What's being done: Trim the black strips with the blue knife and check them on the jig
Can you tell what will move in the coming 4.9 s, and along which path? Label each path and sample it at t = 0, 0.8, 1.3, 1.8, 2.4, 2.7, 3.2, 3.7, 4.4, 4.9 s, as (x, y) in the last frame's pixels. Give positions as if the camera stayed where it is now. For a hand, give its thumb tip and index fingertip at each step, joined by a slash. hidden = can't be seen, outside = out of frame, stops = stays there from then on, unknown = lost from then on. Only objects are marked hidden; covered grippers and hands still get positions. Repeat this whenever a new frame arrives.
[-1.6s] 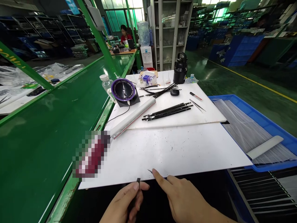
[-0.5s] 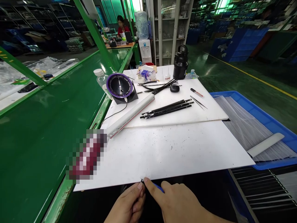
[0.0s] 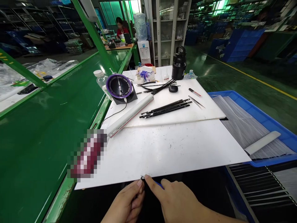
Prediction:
right hand: (163, 206)/(146, 176) (164, 205)/(146, 176) (164, 209)/(146, 177) (168, 204)/(146, 176) (167, 202)/(146, 176) (168, 202)/(146, 177) (166, 202)/(146, 176) (169, 206)/(146, 177) (166, 200)/(147, 176) (166, 199)/(147, 176)

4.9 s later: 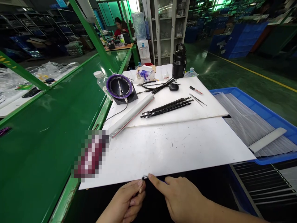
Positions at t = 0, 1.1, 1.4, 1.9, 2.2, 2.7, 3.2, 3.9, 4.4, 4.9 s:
black strip: (142, 185) (143, 185) (142, 185) (139, 191) (142, 185) stops
left hand: (143, 179)/(139, 193) (142, 179)/(140, 193) (142, 179)/(140, 195) (144, 180)/(149, 189) (143, 176)/(144, 192) (142, 176)/(142, 194) stops
right hand: (169, 198)/(149, 175) (169, 201)/(149, 175) (173, 208)/(149, 176) (170, 194)/(152, 172) (167, 198)/(148, 175) (168, 199)/(148, 175) (170, 204)/(148, 176) (169, 205)/(147, 175) (169, 201)/(148, 176) (169, 205)/(147, 175)

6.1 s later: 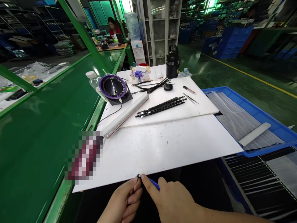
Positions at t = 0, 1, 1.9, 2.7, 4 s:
blue utility knife: (155, 184) (156, 182) (157, 178) (157, 180) (157, 176)
black strip: (138, 182) (138, 182) (134, 193) (139, 182) (130, 195)
right hand: (163, 208)/(144, 175) (164, 207)/(143, 174) (161, 188)/(144, 171) (164, 197)/(143, 174) (163, 190)/(146, 171)

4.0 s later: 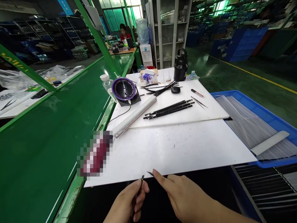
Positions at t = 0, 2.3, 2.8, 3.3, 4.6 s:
blue utility knife: (164, 178) (182, 143) (186, 146) stops
black strip: (137, 195) hidden (160, 171) (195, 151) (175, 137)
white train-shaped jig with red stripe: (135, 116) (135, 116) (135, 116) (135, 116) (162, 139)
right hand: (170, 194)/(153, 172) (186, 150)/(172, 138) (165, 169)/(161, 167) (227, 136)/(217, 141) (229, 108)/(220, 112)

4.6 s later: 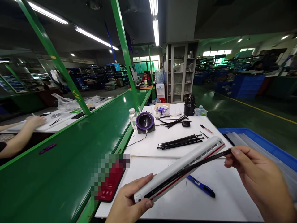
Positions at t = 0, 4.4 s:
black strip: (190, 169) outside
right hand: (232, 149)/(228, 151) outside

